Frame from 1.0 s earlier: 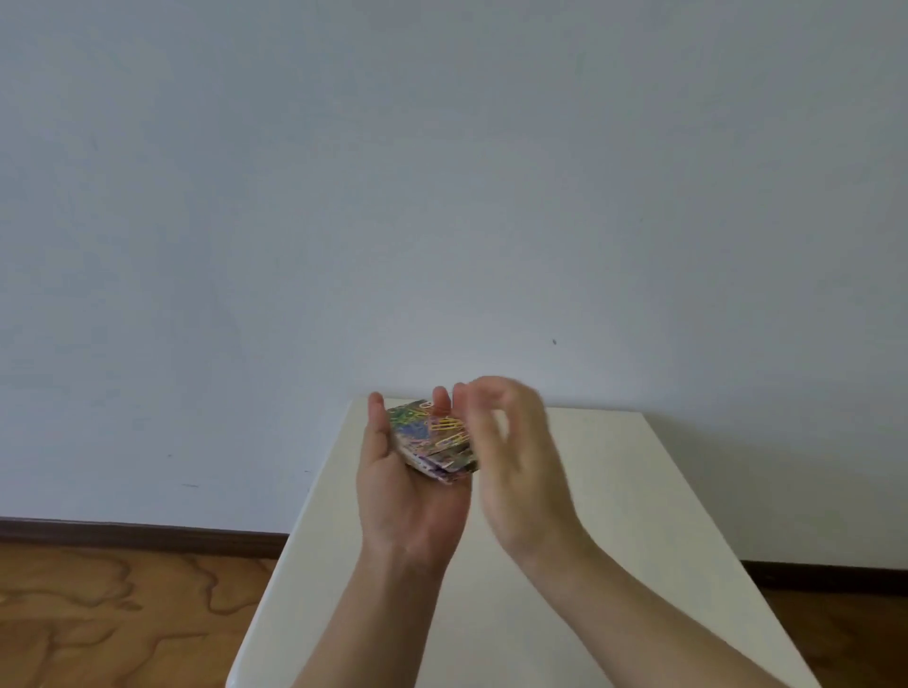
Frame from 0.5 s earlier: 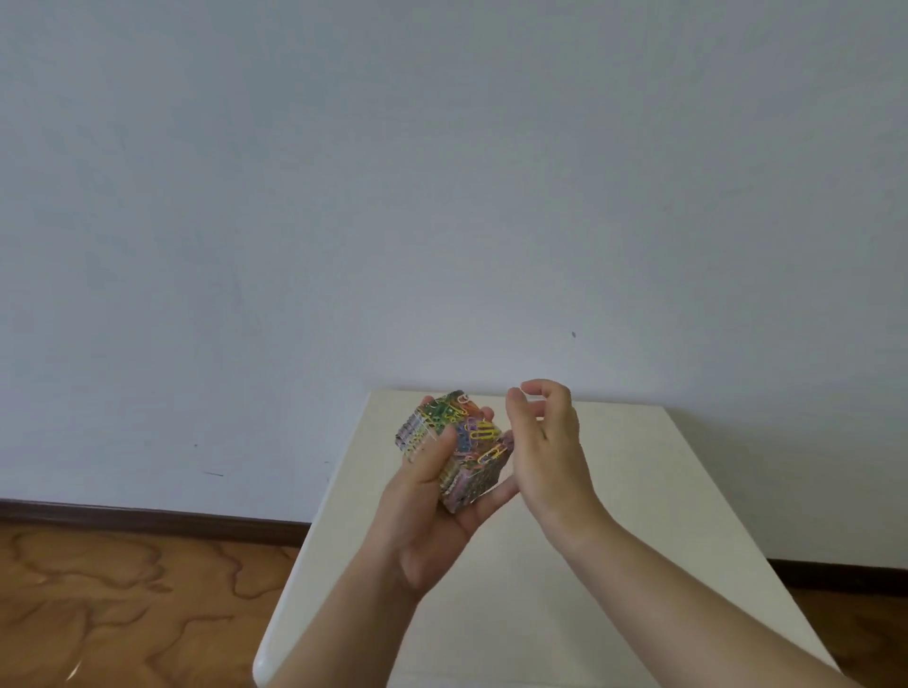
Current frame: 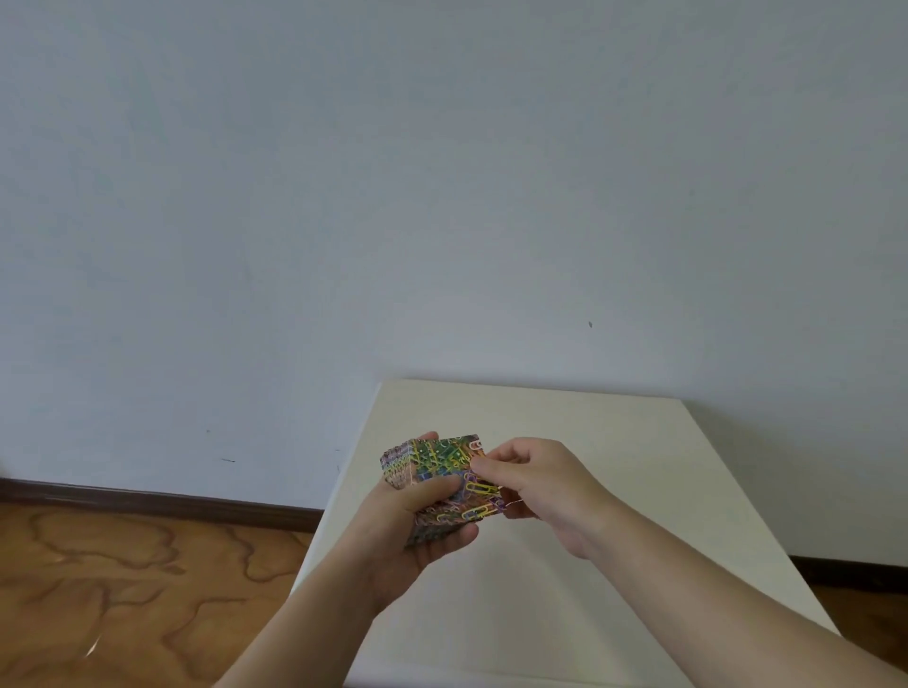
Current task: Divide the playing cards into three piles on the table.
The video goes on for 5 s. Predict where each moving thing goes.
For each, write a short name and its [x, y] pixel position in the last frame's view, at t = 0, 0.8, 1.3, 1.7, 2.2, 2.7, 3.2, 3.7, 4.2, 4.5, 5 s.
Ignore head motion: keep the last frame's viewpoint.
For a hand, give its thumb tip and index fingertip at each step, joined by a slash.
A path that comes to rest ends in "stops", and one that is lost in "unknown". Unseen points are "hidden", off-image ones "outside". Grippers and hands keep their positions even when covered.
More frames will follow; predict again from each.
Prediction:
deck of colorful playing cards: [426, 489] [446, 488] [478, 483] [518, 483] [475, 488] [386, 495] [475, 484] [489, 485] [370, 492] [416, 504] [487, 506]
playing card with colorful back: [468, 478] [456, 476] [449, 475] [449, 475] [449, 475] hidden hidden hidden hidden hidden hidden
playing card with colorful back: hidden [499, 458] [583, 488] [583, 488] [583, 488] [583, 488] [583, 488] [583, 488] hidden hidden hidden
playing card with colorful back: hidden hidden [531, 462] [585, 465] [645, 488] stops
playing card with colorful back: hidden hidden hidden hidden [519, 476] [473, 475] [429, 475] [429, 475] hidden hidden hidden
playing card with colorful back: hidden hidden hidden hidden hidden [433, 487] [557, 496] [557, 496] [557, 496] hidden hidden
playing card with colorful back: hidden hidden hidden hidden hidden hidden [504, 476] [575, 487] [656, 500] stops
playing card with colorful back: hidden hidden hidden hidden hidden hidden hidden [524, 479] [458, 476] [445, 478] [423, 483]
two of clubs playing card: hidden hidden hidden hidden hidden hidden hidden [485, 471] [394, 483] [469, 483] [502, 488]
left hand: [466, 492]/[451, 441] [478, 475]/[482, 470] [519, 481]/[519, 477] [561, 472]/[559, 472] [515, 488]/[515, 480] [418, 491]/[418, 476] [501, 488]/[507, 487] [523, 487]/[523, 482] [382, 472]/[378, 441] [455, 480]/[441, 453] [525, 480]/[519, 475]
right hand: [471, 460]/[478, 471] [501, 455]/[500, 452] [544, 461]/[539, 460] [573, 459]/[572, 453] [521, 468]/[520, 473] [444, 461]/[450, 479] [553, 443]/[566, 457] [629, 476]/[648, 467] [468, 435]/[487, 462] [464, 468]/[467, 468] [524, 476]/[527, 482]

